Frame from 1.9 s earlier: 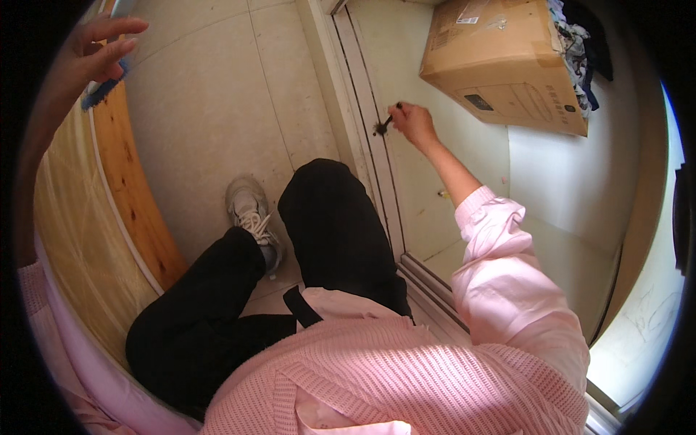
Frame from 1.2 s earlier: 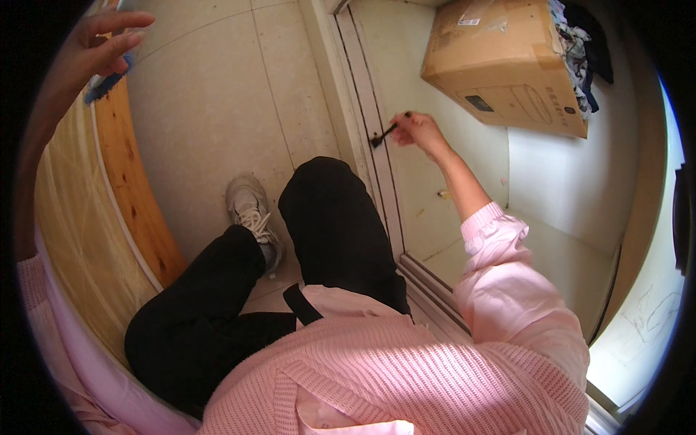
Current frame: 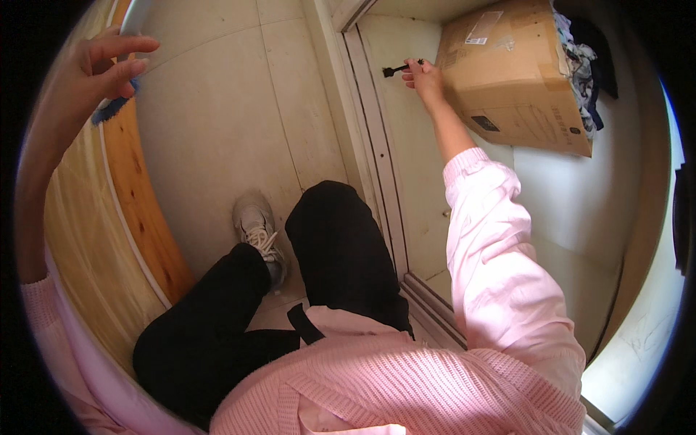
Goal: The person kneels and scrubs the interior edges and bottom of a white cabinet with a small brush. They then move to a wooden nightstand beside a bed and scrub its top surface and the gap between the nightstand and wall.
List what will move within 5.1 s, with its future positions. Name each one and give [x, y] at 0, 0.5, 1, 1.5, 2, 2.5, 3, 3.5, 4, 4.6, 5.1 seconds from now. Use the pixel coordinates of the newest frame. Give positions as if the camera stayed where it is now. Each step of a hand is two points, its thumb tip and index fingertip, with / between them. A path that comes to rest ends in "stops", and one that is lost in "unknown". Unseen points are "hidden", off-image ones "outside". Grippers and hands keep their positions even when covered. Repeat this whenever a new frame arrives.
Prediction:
small black brush: [401, 67] [379, 19] [411, 158] [414, 188] [411, 201] [413, 217] [418, 207] [403, 168] [388, 168] [381, 138] [383, 147]
blue-bristled scrub brush: [115, 92] [122, 88] [124, 86] [118, 72] [119, 68] [118, 71] [118, 70] [118, 74] [118, 82] [117, 83] [121, 93]
left hand: [136, 67]/[143, 50] [131, 81]/[141, 65] [142, 66]/[151, 45] [129, 69]/[141, 48] [126, 68]/[138, 50] [119, 69]/[128, 49] [124, 70]/[135, 52] [126, 70]/[137, 54] [128, 69]/[139, 50] [137, 66]/[143, 46] [154, 65]/[164, 49]
right hand: [409, 58]/[404, 64] [381, 13]/[381, 18] [413, 146]/[411, 155] [416, 181]/[412, 186] [421, 190]/[414, 195] [422, 206]/[416, 211] [426, 194]/[420, 200] [413, 158]/[405, 162] [388, 155]/[391, 166] [380, 127]/[387, 135] [384, 135]/[389, 142]

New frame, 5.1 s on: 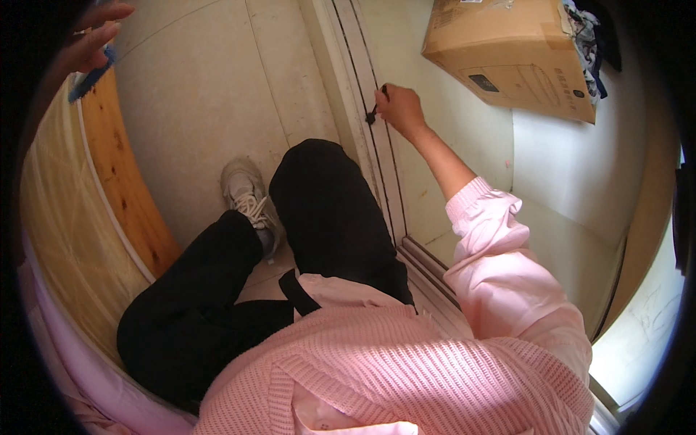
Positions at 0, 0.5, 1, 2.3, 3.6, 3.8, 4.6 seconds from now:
small black brush: [375, 107] [373, 110] [375, 119] [375, 90] [351, 73] [370, 139] [373, 179]
left hand: [125, 29]/[137, 15] [119, 20]/[131, 5] [105, 33]/[118, 15] [108, 42]/[118, 24] [102, 48]/[112, 24] [105, 45]/[113, 23] [110, 38]/[118, 14]
right hand: [376, 94]/[382, 102] [374, 95]/[382, 102] [372, 104]/[382, 113] [376, 80]/[381, 91] [350, 69]/[355, 73] [365, 122]/[375, 126] [375, 168]/[380, 175]

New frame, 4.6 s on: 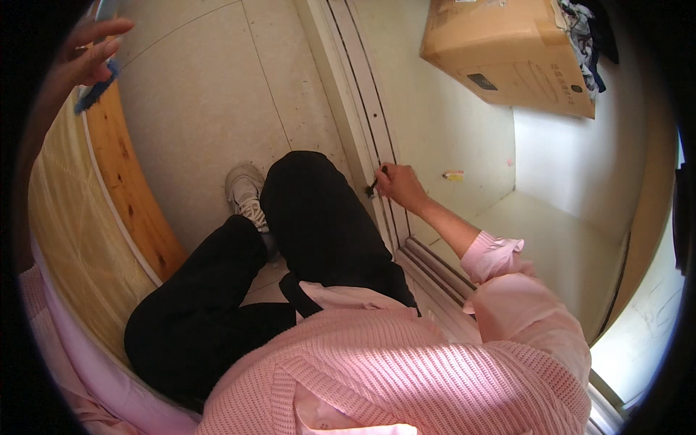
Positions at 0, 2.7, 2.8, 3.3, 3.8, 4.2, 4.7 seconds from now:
small black brush: [375, 182] [404, 192] [393, 200] [382, 206] [398, 129] [402, 126] [395, 109]
right hand: [377, 170]/[382, 177] [404, 184]/[403, 190] [395, 192]/[394, 199] [387, 196]/[385, 204] [402, 125]/[401, 131] [405, 120]/[405, 131] [398, 97]/[397, 108]

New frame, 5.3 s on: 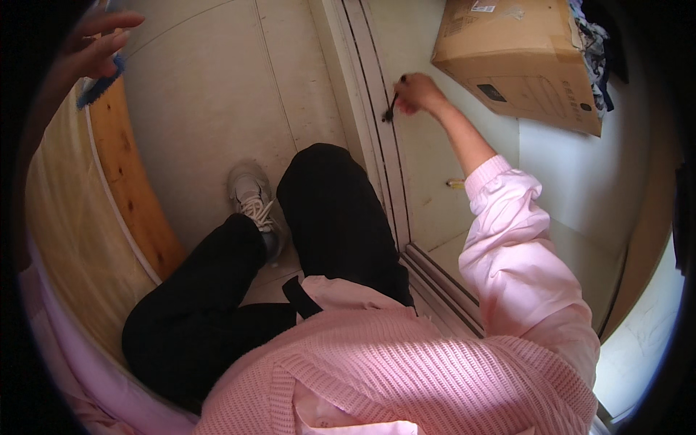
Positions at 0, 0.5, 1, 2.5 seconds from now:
small black brush: [394, 100] [385, 69] [370, 3] [385, 46]
left hand: [114, 44]/[122, 25] [114, 53]/[122, 34] [110, 57]/[117, 32] [99, 62]/[119, 32]
right hand: [393, 81]/[399, 94] [383, 50]/[388, 63] outside/[375, 6] [385, 38]/[387, 49]

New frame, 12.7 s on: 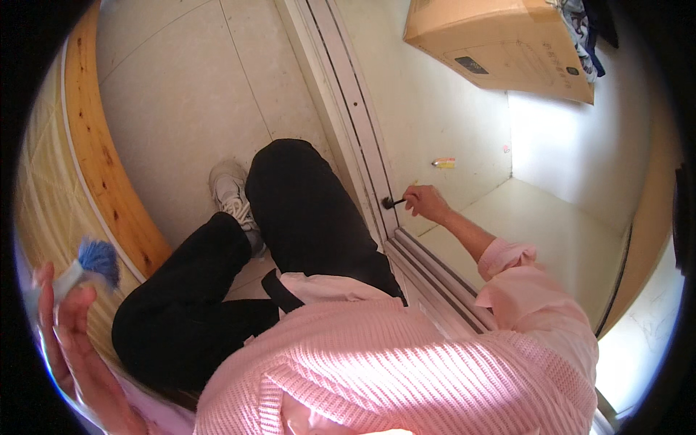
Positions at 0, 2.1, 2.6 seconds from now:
small black brush: [399, 201] [366, 308] [375, 332]
right hand: [405, 190]/[404, 197] [382, 308]/[375, 307] [385, 337]/[380, 333]

